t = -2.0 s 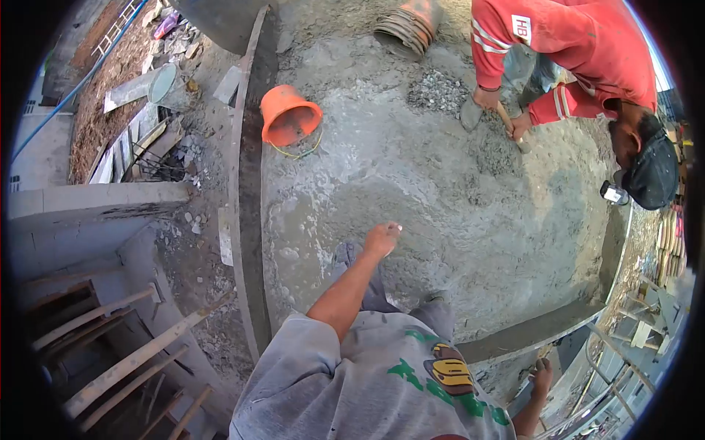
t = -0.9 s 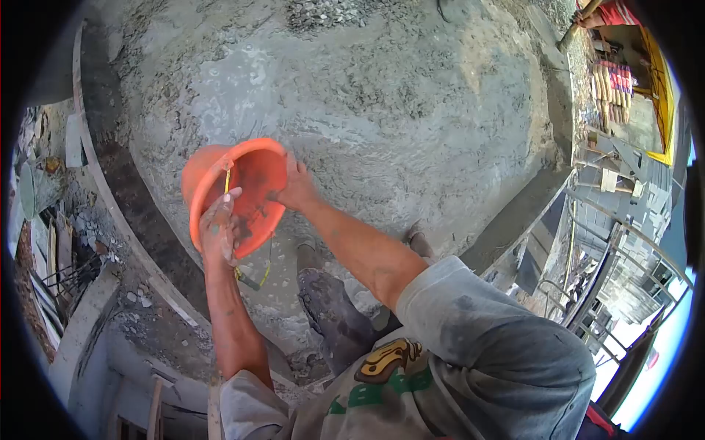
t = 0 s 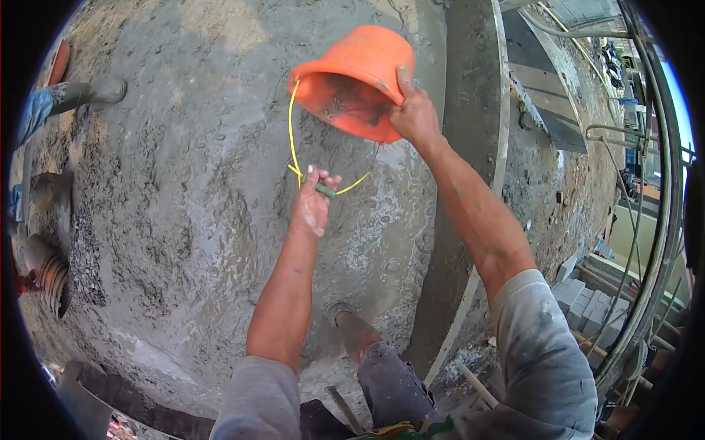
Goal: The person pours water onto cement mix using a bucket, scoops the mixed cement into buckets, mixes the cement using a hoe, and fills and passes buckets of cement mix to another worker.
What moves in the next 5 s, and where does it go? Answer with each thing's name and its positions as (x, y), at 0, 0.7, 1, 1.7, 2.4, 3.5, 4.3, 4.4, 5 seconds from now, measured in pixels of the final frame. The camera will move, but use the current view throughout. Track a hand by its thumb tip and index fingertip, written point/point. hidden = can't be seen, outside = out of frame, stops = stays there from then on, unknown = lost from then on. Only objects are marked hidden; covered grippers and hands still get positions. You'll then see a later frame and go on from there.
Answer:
orange bucket with yellow handle: (352, 84) (378, 174) (277, 285) (165, 389) (168, 430) hidden hidden hidden hidden
left hand: (311, 168)/(320, 175) (388, 225)/(391, 240) (322, 300)/(324, 310) (212, 408)/(220, 408) outside outside outside outside outside
right hand: (398, 105)/(403, 69) (447, 200)/(447, 170) (386, 277)/(396, 255) (251, 371)/(246, 346) (218, 386)/(223, 389) unknown

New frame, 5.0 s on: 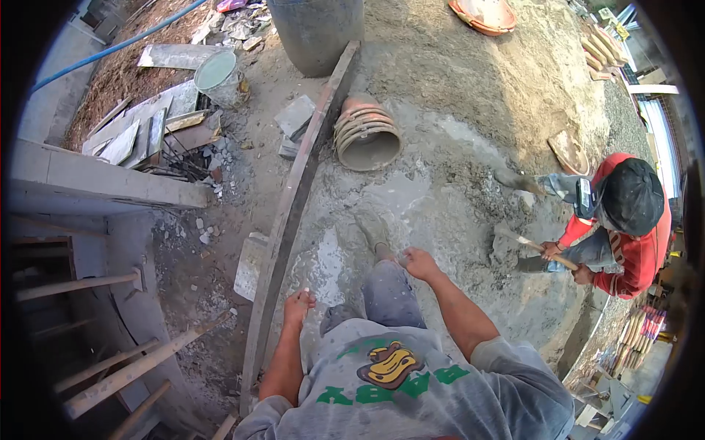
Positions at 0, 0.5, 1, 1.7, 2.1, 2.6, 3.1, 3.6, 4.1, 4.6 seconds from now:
stack of cement-stained buckets: (367, 134) (358, 125) (366, 136) (364, 262) (437, 305) (501, 346) (525, 346) stops
gray cement-coated bucket with wire handle: hidden hidden hidden hidden (406, 318) (466, 333) (517, 352) (490, 343) (497, 357) (497, 355)
left hand: (307, 291)/(312, 295) (361, 135)/(368, 148) (353, 156)/(352, 156) (347, 259)/(342, 251) (401, 310)/(393, 307) (466, 336)/(465, 322) (514, 354)/(509, 353) (512, 335)/(515, 324) (496, 344)/(495, 337) (505, 348)/(501, 346)
right hand: (405, 260)/(405, 254) (367, 114)/(374, 103) (364, 127)/(366, 119) (389, 269)/(399, 262) (456, 326)/(468, 322) (522, 352)/(526, 353) (522, 361)/(521, 359) (491, 364)/(492, 359) (493, 377)/(493, 375) (491, 375)/(490, 373)

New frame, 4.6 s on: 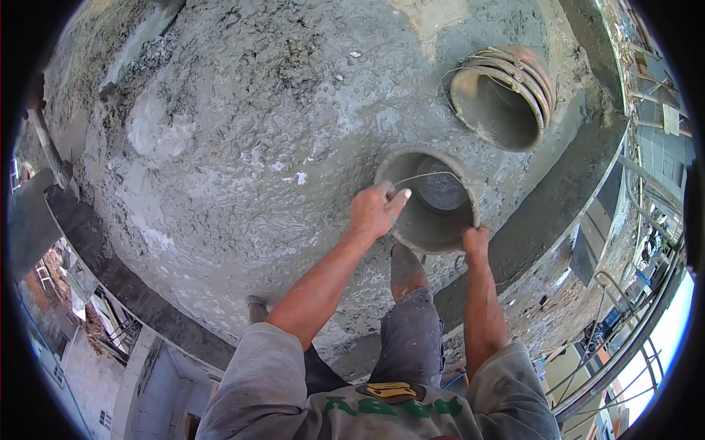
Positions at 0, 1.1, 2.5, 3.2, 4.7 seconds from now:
gray cement-coated bucket with wire handle: (427, 200) (243, 233) outside outside hidden
left hand: (407, 193)/(395, 197) (233, 300)/(236, 304) (158, 400)/(163, 387) outside (370, 191)/(360, 206)
right hand: (467, 231)/(467, 221) (271, 269)/(275, 241) outside unknown

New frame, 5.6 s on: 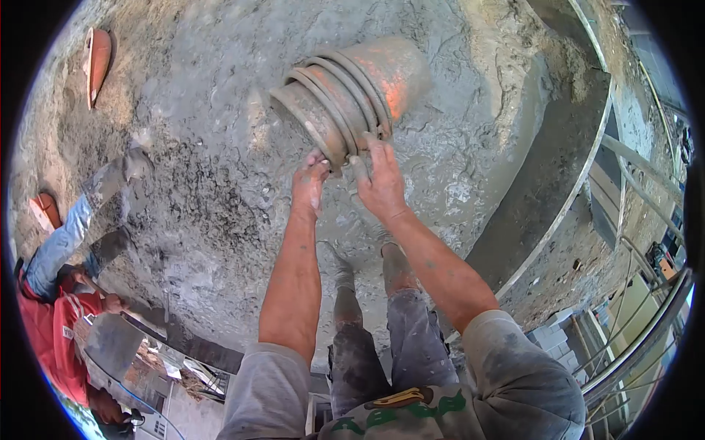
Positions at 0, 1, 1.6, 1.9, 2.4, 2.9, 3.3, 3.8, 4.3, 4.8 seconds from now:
stack of cement-stained buckets: (361, 92) (322, 103) stops
gray cement-coated bucket with wire handle: (308, 123) (262, 350) (262, 398) (233, 363) (199, 306) (261, 338) (325, 367) (328, 382) (345, 405) outside
left hand: (324, 160)/(321, 150) (241, 374)/(255, 371) (244, 419)/(250, 416) (215, 386)/(219, 381) (225, 318)/(233, 311) (296, 348)/(304, 344) (332, 387)/(341, 383) (331, 385)/(336, 378) (344, 407)/(350, 402) outside
right hand: (358, 161)/(370, 135) (287, 336)/(294, 317) (265, 379)/(274, 369) (240, 340)/(243, 335) (209, 292)/(188, 288) (270, 321)/(250, 327) (339, 354)/(326, 345) (327, 350)/(328, 346) (264, 347)/(265, 345) (265, 415)/(264, 414)

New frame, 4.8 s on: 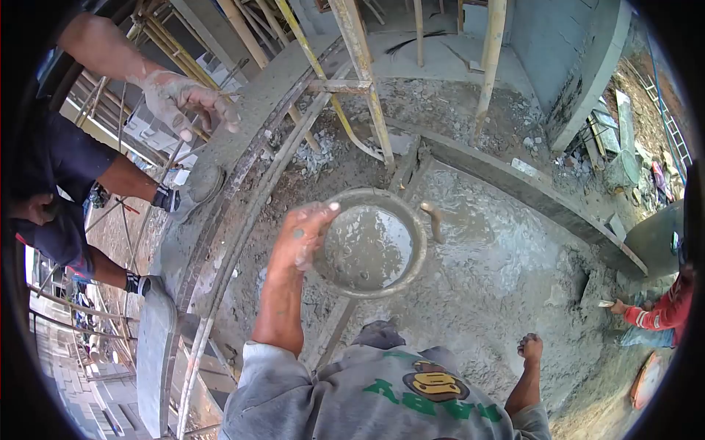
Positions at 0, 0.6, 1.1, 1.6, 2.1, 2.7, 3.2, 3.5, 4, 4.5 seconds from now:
gray cement-coated bucket with wire handle: (367, 243) (284, 185) (309, 216) hidden hidden hidden hidden hidden hidden hidden
hoe with wooden handle: (434, 220) (434, 220) (434, 220) (434, 220) (434, 220) (434, 220) (434, 220) (450, 214) (464, 268) (354, 421)
left hand: (334, 207)/(323, 220) (199, 131)/(208, 122) (260, 260)/(254, 242) (317, 405)/(314, 400) (295, 437)/(299, 436) outside (337, 439)/(339, 439) (383, 354)/(384, 354) (389, 381)/(394, 384) (356, 410)/(364, 406)
right hand: (525, 340)/(526, 336) (457, 414)/(456, 415) (492, 404)/(491, 402) (494, 434)/(494, 432) (488, 397)/(490, 393) (433, 424)/(437, 415) (417, 282)/(418, 275) (438, 225)/(439, 222) (477, 273)/(477, 271) (375, 410)/(370, 404)

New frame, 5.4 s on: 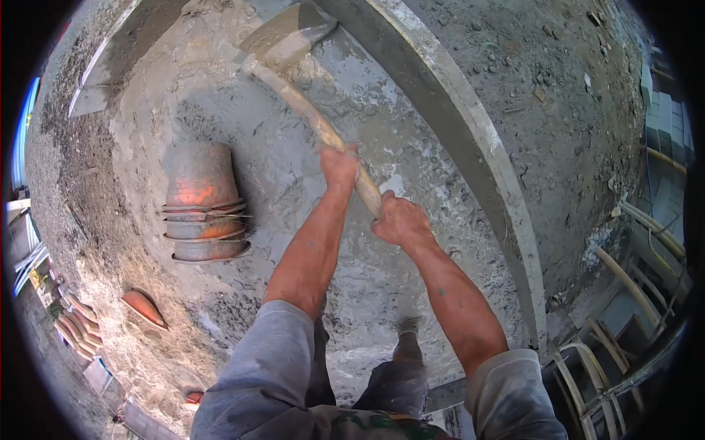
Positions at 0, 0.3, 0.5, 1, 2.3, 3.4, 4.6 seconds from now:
hoe with wooden handle: (319, 126) (401, 225) (422, 284) (335, 223) (411, 320) (434, 363) (407, 363)
left hand: (352, 144)/(346, 151) (427, 254)/(410, 252) (446, 312)/(442, 312) (369, 234)/(368, 237) (437, 328)/(434, 330) (445, 381)/(432, 377) (433, 365)/(426, 364)
right hand: (386, 224)/(394, 207) (439, 320)/(446, 306) (455, 372)/(464, 359) (413, 317)/(422, 304) (462, 377)/(469, 366) (440, 429)/(448, 421) (453, 419)/(460, 406)

